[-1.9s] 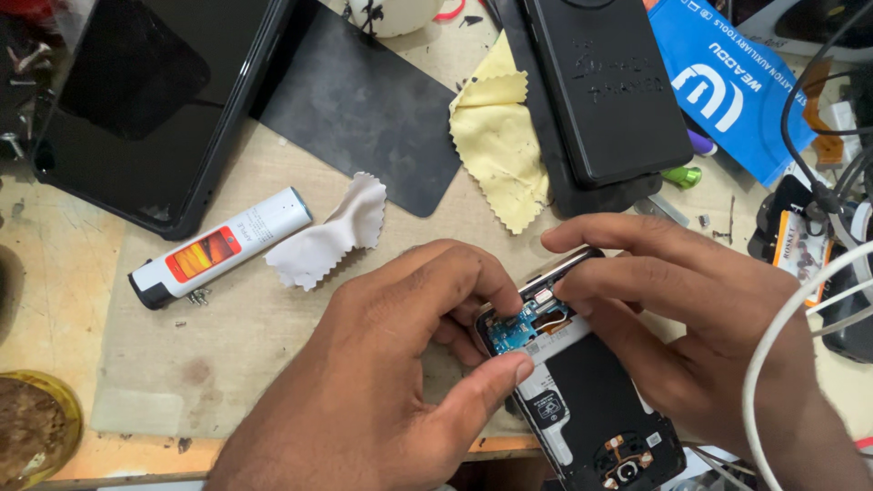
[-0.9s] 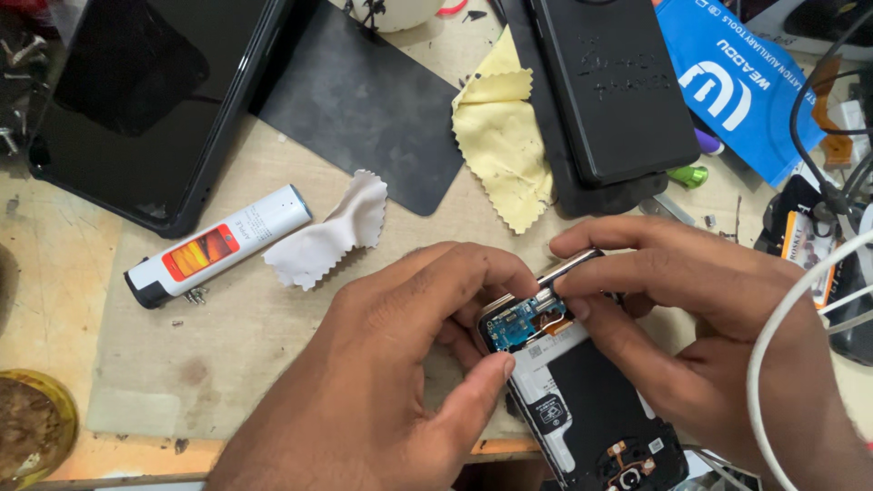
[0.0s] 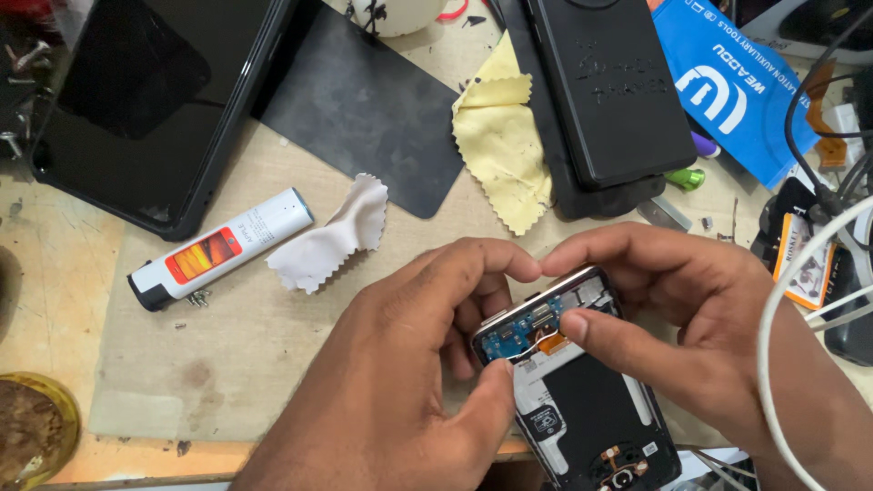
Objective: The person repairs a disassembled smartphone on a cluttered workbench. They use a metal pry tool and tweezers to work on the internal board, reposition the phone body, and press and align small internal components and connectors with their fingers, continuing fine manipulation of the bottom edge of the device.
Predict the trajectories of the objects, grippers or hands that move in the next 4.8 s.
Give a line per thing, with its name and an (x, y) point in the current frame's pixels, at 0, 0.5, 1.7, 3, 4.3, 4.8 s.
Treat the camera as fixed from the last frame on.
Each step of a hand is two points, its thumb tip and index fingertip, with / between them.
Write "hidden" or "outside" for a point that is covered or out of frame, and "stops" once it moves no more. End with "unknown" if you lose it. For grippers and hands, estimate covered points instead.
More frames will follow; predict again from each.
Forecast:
left hand: (506, 381)/(530, 279) (502, 386)/(534, 312) (506, 393)/(539, 300) (513, 374)/(544, 296) (498, 370)/(541, 300) (498, 357)/(543, 296)
right hand: (571, 333)/(556, 268) (579, 313)/(563, 282) (572, 318)/(556, 289) (578, 321)/(564, 288) (578, 331)/(566, 291) (585, 322)/(567, 282)

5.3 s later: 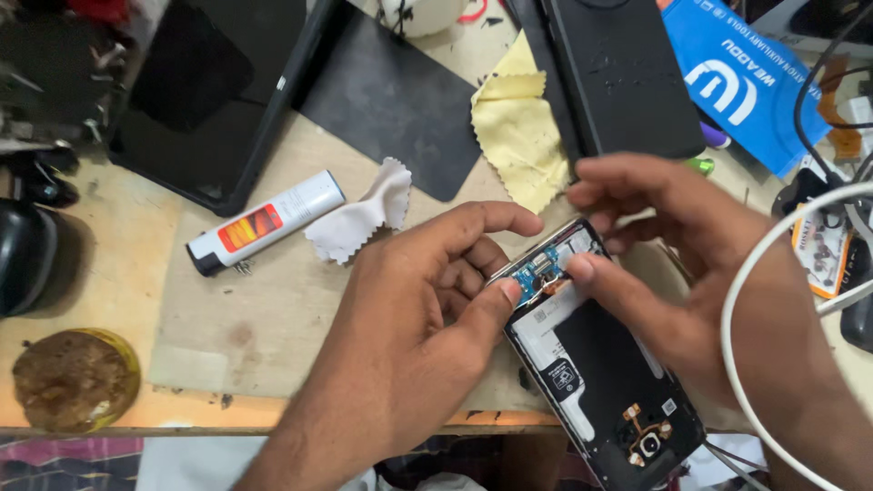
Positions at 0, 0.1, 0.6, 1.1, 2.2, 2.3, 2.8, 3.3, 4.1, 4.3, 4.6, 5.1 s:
disassembled smartphone: (597, 357) (598, 357) (594, 331) (569, 300) (597, 283) stops
small blue circuit board: (536, 274) (534, 272) (499, 349) (496, 372) (566, 394) (573, 398) (575, 407) stops
left hand: (513, 295)/(542, 238) (509, 289)/(538, 233) (501, 374)/(505, 248) (506, 405)/(499, 265) (547, 431)/(496, 280) (569, 427)/(509, 281) (543, 435)/(526, 384) (530, 431)/(520, 382) (524, 416)/(523, 384) (526, 407)/(522, 386) (522, 409)/(521, 386) (525, 411)/(515, 398)
right hand: (576, 268)/(589, 170) (588, 317)/(624, 208) (630, 409)/(572, 265) (555, 414)/(554, 365) (615, 420)/(612, 382) (620, 440)/(628, 408) (603, 470)/(620, 410) (604, 470)/(622, 404) (626, 441)/(616, 403) (622, 432)/(616, 398) (617, 440)/(611, 406) (616, 432)/(613, 398)

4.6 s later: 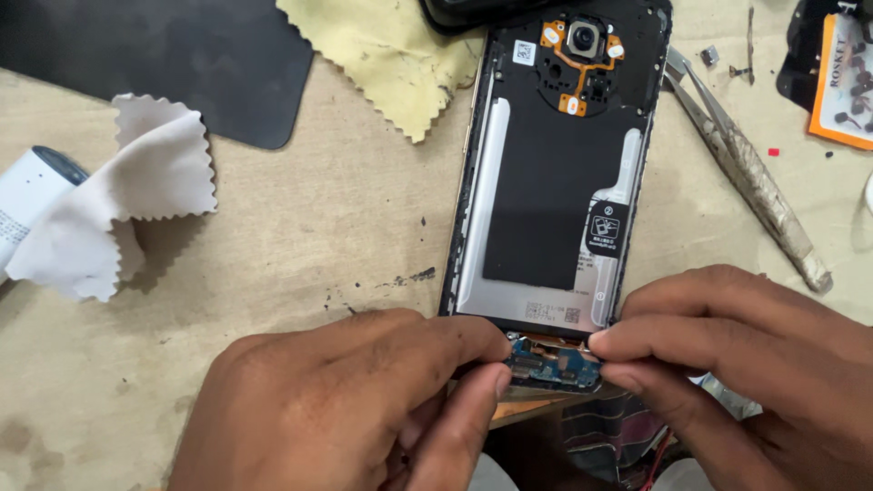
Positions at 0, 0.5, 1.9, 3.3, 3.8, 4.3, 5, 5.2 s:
left hand: (490, 381)/(485, 351) (494, 382)/(479, 367) (492, 390)/(482, 365) (497, 375)/(489, 356) (498, 380)/(488, 364) (486, 389)/(494, 355) (524, 399)/(551, 376) (526, 398)/(548, 378)
right hand: (617, 374)/(604, 338) (614, 368)/(604, 331) (605, 405)/(611, 356) (598, 400)/(587, 376) (603, 402)/(601, 358) (597, 403)/(598, 362) (603, 381)/(590, 327) (597, 382)/(579, 336)

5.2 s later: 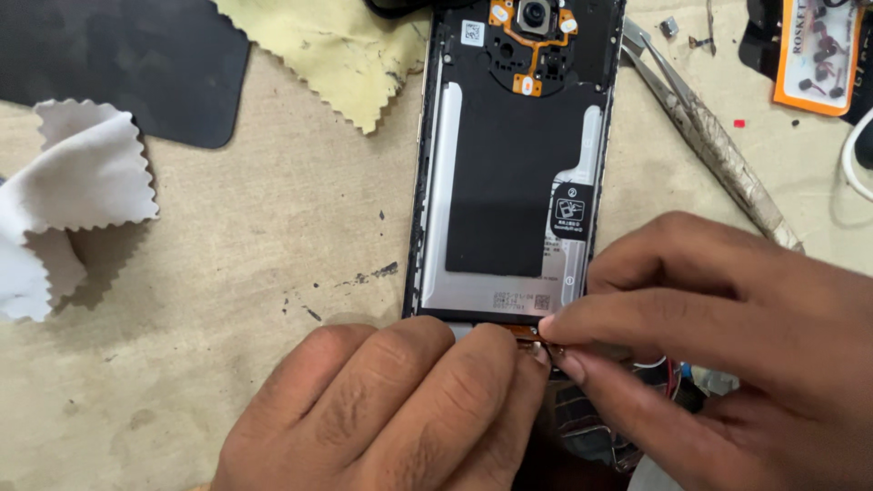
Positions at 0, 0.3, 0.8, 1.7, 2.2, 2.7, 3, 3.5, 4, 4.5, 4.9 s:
left hand: (506, 385)/(525, 363) (529, 363)/(516, 370) (520, 394)/(525, 374) (543, 342)/(536, 309) (547, 357)/(533, 323) (549, 353)/(534, 313) (549, 349)/(535, 314) (561, 364)/(545, 290) (484, 381)/(460, 345) (465, 367)/(455, 344) (457, 382)/(449, 346)
right hand: (580, 364)/(559, 319) (569, 360)/(545, 313) (612, 313)/(593, 290) (594, 336)/(584, 308) (585, 352)/(582, 309) (582, 397)/(578, 351) (574, 397)/(573, 343) (570, 368)/(564, 336) (572, 383)/(586, 321) stops

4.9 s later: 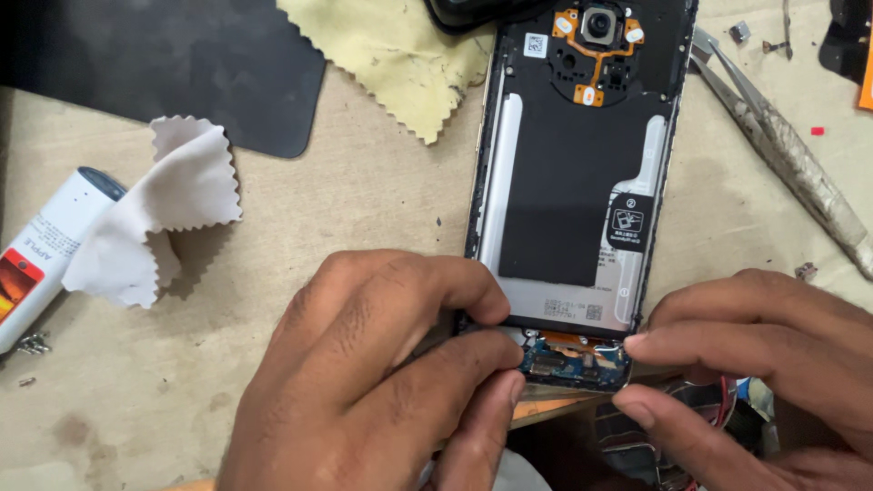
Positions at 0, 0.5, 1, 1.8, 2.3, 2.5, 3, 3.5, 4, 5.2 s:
left hand: (504, 391)/(498, 354) (513, 407)/(497, 382) (523, 388)/(502, 354) (544, 398)/(526, 374) (538, 406)/(523, 362) (552, 398)/(523, 363) (538, 400)/(511, 373) (523, 421)/(524, 359) (529, 413)/(532, 382) (522, 455)/(524, 400)
right hand: (626, 402)/(637, 340) (618, 398)/(623, 354) (611, 418)/(605, 376) (616, 437)/(593, 390) (608, 417)/(592, 389) (620, 430)/(571, 405) (614, 443)/(561, 391) (621, 428)/(575, 379) (617, 434)/(565, 373) (621, 418)/(589, 362)

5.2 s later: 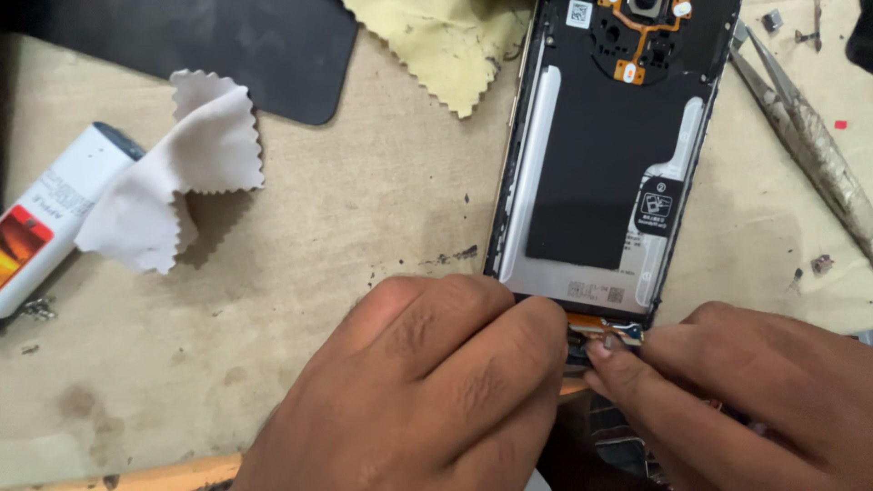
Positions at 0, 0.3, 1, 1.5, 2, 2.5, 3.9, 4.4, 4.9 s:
metal tweezers: (813, 143) (813, 143) (813, 143) (813, 143) (813, 143) (813, 143) outside (638, 361) (631, 362)
left hand: (538, 436)/(542, 382) (536, 399)/(536, 343) (560, 374)/(539, 328) (542, 401)/(550, 359) (593, 374)/(596, 340) (598, 396)/(577, 366) (549, 423)/(592, 308) (564, 404)/(598, 275) (573, 404)/(601, 277)
right hand: (622, 406)/(595, 349) (594, 375)/(602, 339) (614, 393)/(636, 351) (610, 394)/(633, 358) (606, 391)/(618, 362) (618, 387)/(634, 350) (840, 253)/(830, 195) (670, 359)/(659, 331) (674, 373)/(674, 345)

